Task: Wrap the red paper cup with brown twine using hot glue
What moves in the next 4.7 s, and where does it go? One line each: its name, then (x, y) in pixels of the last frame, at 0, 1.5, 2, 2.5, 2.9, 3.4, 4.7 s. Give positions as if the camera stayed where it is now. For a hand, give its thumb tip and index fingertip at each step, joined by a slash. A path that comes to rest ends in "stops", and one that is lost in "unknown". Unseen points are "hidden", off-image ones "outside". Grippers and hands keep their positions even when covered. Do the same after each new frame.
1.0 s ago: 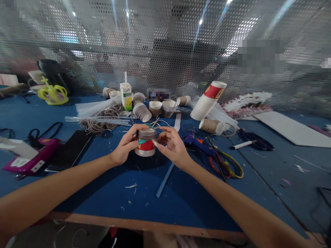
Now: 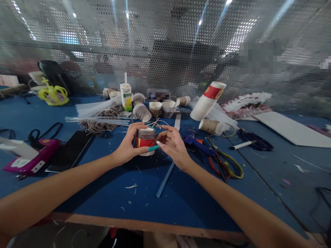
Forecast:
red paper cup partly wrapped in twine: (146, 141) (144, 131) (146, 133) (149, 139) stops
blue hot glue gun: (197, 144) (190, 137) (193, 126) (191, 141) (186, 151) stops
left hand: (150, 148)/(147, 129) (142, 138)/(144, 130) (146, 139)/(151, 133) (155, 151)/(152, 137) (156, 153)/(153, 137) stops
right hand: (158, 142)/(161, 128) (189, 141)/(193, 137) (189, 123)/(180, 132) (176, 143)/(179, 151) (172, 153)/(175, 157) (173, 153)/(179, 159) (173, 155)/(177, 161)

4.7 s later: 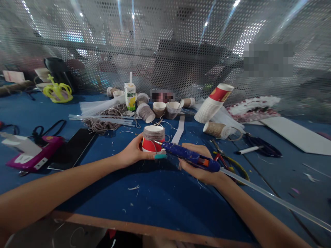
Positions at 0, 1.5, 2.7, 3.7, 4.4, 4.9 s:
blue hot glue gun: (193, 157) (195, 158) (199, 156) (190, 140) (204, 147) (204, 147)
left hand: (159, 156)/(156, 137) (157, 159)/(158, 140) (153, 155)/(160, 138) (156, 149)/(154, 137) (154, 141)/(150, 134) (158, 147)/(150, 134)
right hand: (179, 158)/(183, 164) (179, 158)/(187, 164) (181, 155)/(188, 164) (183, 144)/(194, 143) (191, 146)/(194, 136) (177, 176)/(171, 159)

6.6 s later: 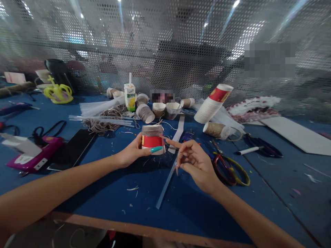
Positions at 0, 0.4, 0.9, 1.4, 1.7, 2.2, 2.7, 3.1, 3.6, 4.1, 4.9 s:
red paper cup partly wrapped in twine: (153, 139) (153, 139) (154, 143) (154, 143) (154, 144) (155, 146) (155, 145) (156, 148) (156, 148) (161, 149) (153, 141)
left hand: (155, 151)/(154, 136) (154, 150)/(154, 135) (153, 155)/(157, 139) (150, 155)/(158, 140) (149, 155)/(158, 141) (149, 158)/(161, 144) (148, 155)/(161, 144) (154, 157)/(159, 143) (158, 162)/(160, 143) (163, 165)/(160, 140) (151, 153)/(158, 139)
right hand: (181, 163)/(181, 154) (183, 157)/(188, 149) (179, 170)/(183, 155) (185, 164)/(188, 149) (189, 158)/(193, 146) (187, 166)/(189, 151) (188, 157)/(191, 142) (170, 167)/(181, 153) (165, 167)/(177, 154) (161, 171)/(184, 155) (189, 147)/(197, 130)

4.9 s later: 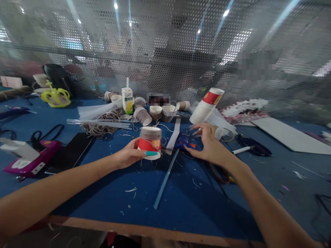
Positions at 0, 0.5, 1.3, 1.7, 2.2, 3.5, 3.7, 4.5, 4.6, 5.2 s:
blue hot glue gun: (189, 143) (188, 144) (194, 147) (191, 151) (190, 154) (191, 154) (192, 154) (192, 150) stops
right hand: (185, 148)/(192, 131) (192, 151)/(192, 144) (179, 151)/(181, 159) (175, 155)/(179, 158) (175, 156)/(181, 160) (176, 155)/(183, 162) (176, 155)/(183, 161) (178, 153)/(185, 158) (178, 153)/(185, 157) (177, 151)/(186, 157)

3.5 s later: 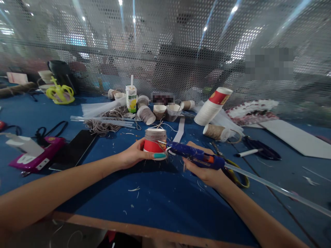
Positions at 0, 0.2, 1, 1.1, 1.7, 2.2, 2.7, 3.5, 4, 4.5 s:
blue hot glue gun: (199, 156) (199, 156) (199, 152) (200, 152) (198, 150) (192, 145) (203, 150) stops
left hand: (158, 157)/(160, 143) (157, 156)/(160, 142) (154, 152)/(159, 139) (154, 152)/(158, 139) (152, 153)/(157, 142) (156, 152)/(155, 140) (157, 148)/(155, 140) (157, 152)/(158, 139) (152, 153)/(160, 142) (156, 162)/(164, 148)
right hand: (182, 156)/(189, 163) (181, 157)/(189, 163) (183, 154)/(191, 160) (183, 154)/(191, 159) (183, 152)/(192, 158) (182, 154)/(197, 146) (186, 162)/(188, 155) (181, 171)/(184, 159) (186, 162)/(190, 149) (184, 171)/(189, 155)

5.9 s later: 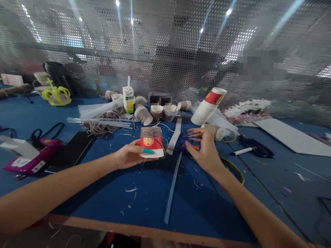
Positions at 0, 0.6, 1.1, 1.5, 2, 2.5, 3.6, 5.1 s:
blue hot glue gun: (189, 145) (189, 145) (189, 145) (189, 145) (188, 146) (209, 128) (194, 154) (193, 155)
left hand: (146, 151)/(157, 141) (146, 153)/(160, 144) (142, 151)/(157, 142) (144, 152)/(155, 142) (153, 158)/(155, 138) (148, 153)/(156, 140) (150, 149)/(156, 143) (151, 152)/(157, 144)
right hand: (186, 142)/(193, 134) (175, 172)/(172, 168) (184, 154)/(182, 156) (187, 142)/(192, 137) (191, 152)/(195, 147) (199, 127)/(195, 133) (175, 157)/(180, 162) (177, 156)/(183, 165)

